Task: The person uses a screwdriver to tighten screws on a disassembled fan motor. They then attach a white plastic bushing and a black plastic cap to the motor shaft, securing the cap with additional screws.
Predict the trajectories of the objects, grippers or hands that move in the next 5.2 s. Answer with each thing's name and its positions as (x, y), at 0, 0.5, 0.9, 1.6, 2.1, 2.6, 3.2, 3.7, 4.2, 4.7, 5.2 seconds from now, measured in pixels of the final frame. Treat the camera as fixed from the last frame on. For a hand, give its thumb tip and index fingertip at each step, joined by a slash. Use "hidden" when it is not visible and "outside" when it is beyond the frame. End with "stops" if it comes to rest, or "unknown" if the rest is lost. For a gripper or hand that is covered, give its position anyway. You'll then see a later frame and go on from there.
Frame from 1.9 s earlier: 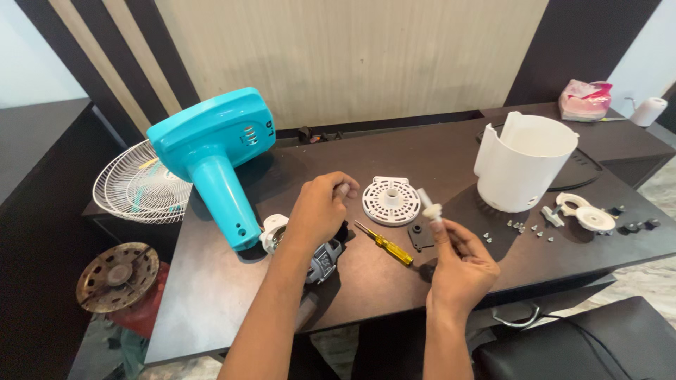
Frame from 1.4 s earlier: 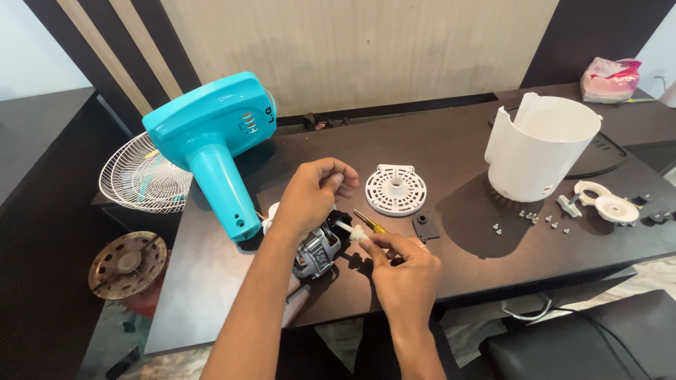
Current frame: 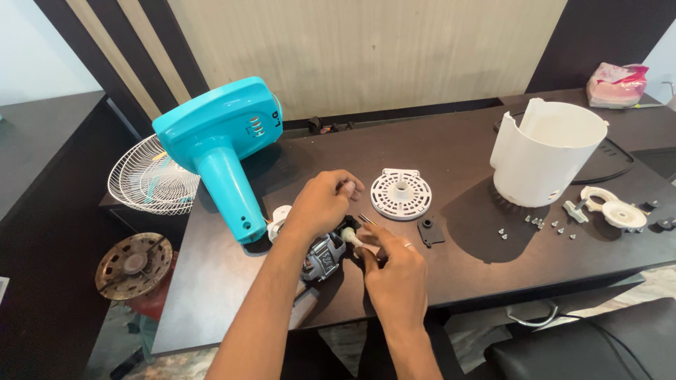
white plastic gear shaft (bushing): (350, 236) (349, 241) (351, 239) (347, 238) (347, 236) (346, 234) (347, 235) (343, 240) (307, 267) (295, 278) (281, 291)
metal fan motor: (322, 254) (322, 254) (322, 254) (322, 254) (322, 254) (322, 254) (314, 249) (305, 248) (261, 263) (235, 272) (240, 271)
left hand: (349, 185)/(358, 189) (350, 177)/(358, 186) (352, 177)/(358, 185) (357, 174)/(357, 189) (361, 174)/(355, 192) (363, 176)/(353, 190) (340, 187)/(325, 206) (342, 193)/(327, 222) (304, 226)/(297, 240) (276, 258)/(270, 260) (285, 249)/(280, 257)
right hand: (360, 248)/(365, 227) (363, 251)/(367, 231) (358, 256)/(364, 236) (353, 247)/(361, 243) (355, 250)/(364, 246) (358, 245)/(358, 232) (354, 247)/(360, 235) (351, 258)/(350, 244) (346, 267)/(347, 257) (311, 294)/(310, 263) (309, 290)/(307, 259)

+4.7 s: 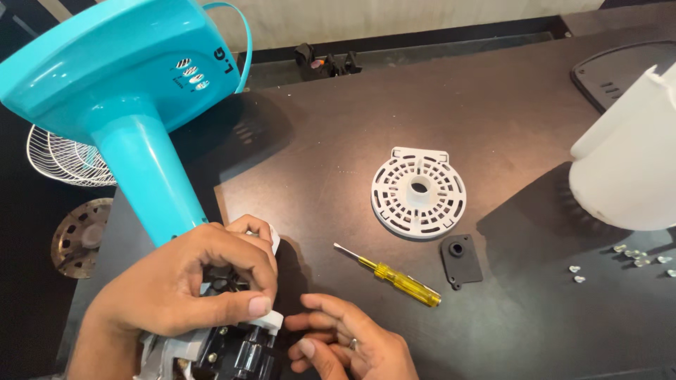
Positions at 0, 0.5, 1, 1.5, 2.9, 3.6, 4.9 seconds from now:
white plastic gear shaft (bushing): (287, 341) (266, 367) (320, 310) (334, 304) (342, 285) stops
black plastic cap: (461, 261) (461, 261) (461, 261) (461, 261) (470, 262) (472, 266) (347, 273)
metal fan motor: (195, 348) (203, 344) (265, 308) (286, 304) (302, 297) (301, 310) (300, 309)
left hand: (261, 316)/(252, 312) (274, 297)/(267, 302) (329, 260)/(314, 267) (342, 253)/(317, 264) (340, 229)/(322, 229) (340, 245)/(338, 246) (343, 249)/(347, 247)
right hand: (306, 339)/(307, 293) (304, 338)/(303, 290) (340, 323)/(344, 264) (338, 330)/(352, 259) (448, 278)/(471, 263) (486, 270)/(486, 253) (363, 280)/(363, 270)

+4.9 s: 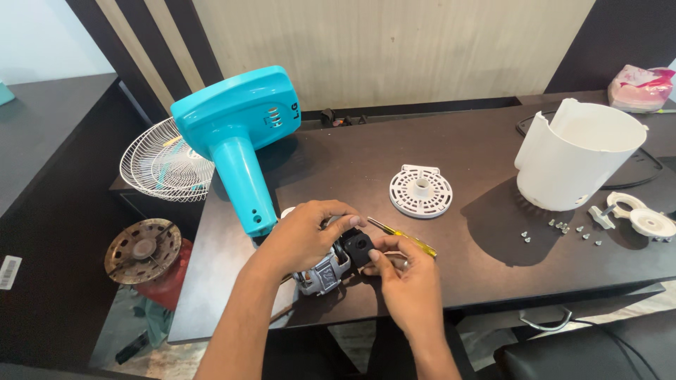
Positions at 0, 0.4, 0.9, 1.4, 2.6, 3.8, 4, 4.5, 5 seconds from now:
black plastic cap: (358, 248) (375, 237) (358, 243) (357, 248) (387, 241) (353, 245) (352, 245) (353, 239) (353, 237)
left hand: (355, 221)/(358, 222) (356, 220)/(358, 221) (356, 221)/(356, 221) (353, 220)/(357, 222) (353, 219)/(356, 221) (354, 221)/(353, 223) (351, 220)/(352, 222) (350, 245)/(357, 230) (347, 249)/(355, 229)
right hand: (372, 253)/(372, 245) (384, 250)/(383, 246) (361, 264)/(369, 254) (355, 268)/(368, 242) (377, 256)/(377, 221) (368, 255)/(370, 243) (364, 257)/(366, 244) (356, 257)/(367, 239) (355, 257)/(367, 239)

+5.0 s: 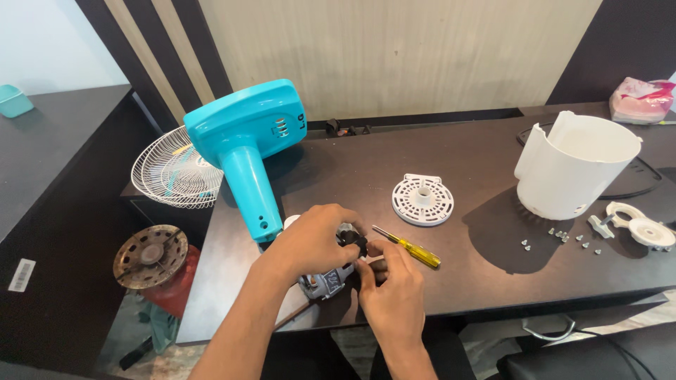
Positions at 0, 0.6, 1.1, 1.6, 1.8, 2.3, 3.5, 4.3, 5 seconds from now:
small silver screw: (527, 248) (527, 248) (527, 248) (527, 248) (527, 248) (527, 248) hidden (366, 241) (364, 239)
left hand: (351, 254)/(358, 235) (359, 245)/(357, 228) (353, 254)/(359, 235) (356, 249)/(357, 233) stops
right hand: (358, 263)/(369, 245) (360, 265)/(371, 243) (359, 263)/(371, 246) (361, 263)/(371, 243) (361, 261)/(371, 243) (390, 259)/(392, 240) (402, 229)/(401, 222) (372, 242)/(371, 234) (367, 243)/(367, 233)

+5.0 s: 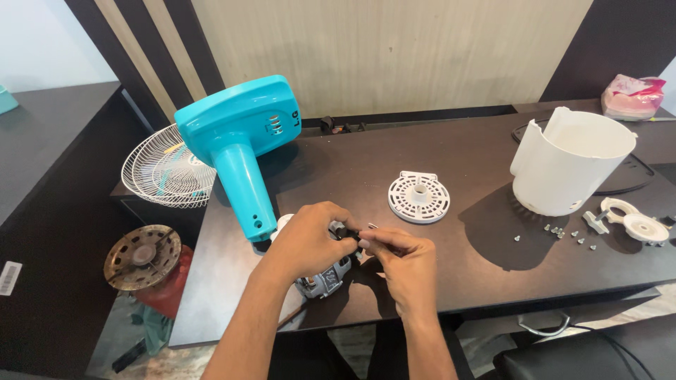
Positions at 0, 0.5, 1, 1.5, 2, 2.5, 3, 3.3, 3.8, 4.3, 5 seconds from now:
yellow screwdriver: (376, 227) (376, 227) (376, 227) (376, 227) (376, 227) (406, 246) (411, 246) (413, 251) (408, 260) (402, 258) (403, 258)
right hand: (362, 243)/(362, 232) (359, 236)/(363, 230) (366, 239)/(366, 229) (363, 237)/(364, 236) (360, 238)/(364, 236) (394, 253)/(408, 234) (412, 238)/(410, 241) (404, 247)/(407, 238) (397, 253)/(399, 248) (387, 256)/(397, 247) (393, 252)/(400, 251)

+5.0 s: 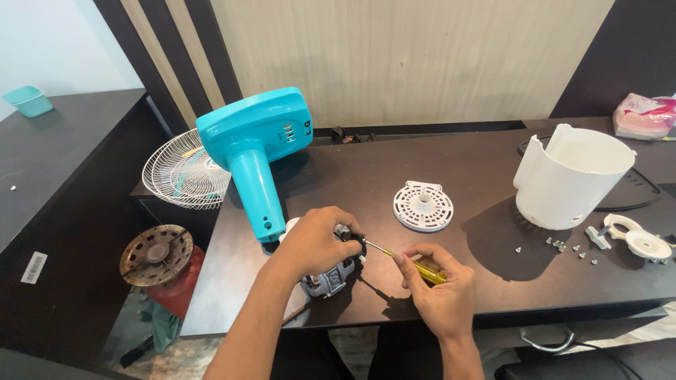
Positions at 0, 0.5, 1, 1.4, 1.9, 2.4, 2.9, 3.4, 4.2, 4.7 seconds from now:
yellow screwdriver: (407, 262) (405, 263) (403, 261) (399, 261) (400, 267) (396, 269) (398, 268) (399, 267) (392, 263) (393, 263)
right hand: (397, 256)/(405, 255) (396, 266)/(408, 262) (393, 263)/(401, 246) (385, 269)/(398, 248) (379, 271)/(399, 252) (378, 271)/(392, 255) (376, 269)/(394, 260) (380, 266)/(392, 258) (379, 259)/(385, 257) (382, 261)/(391, 259)

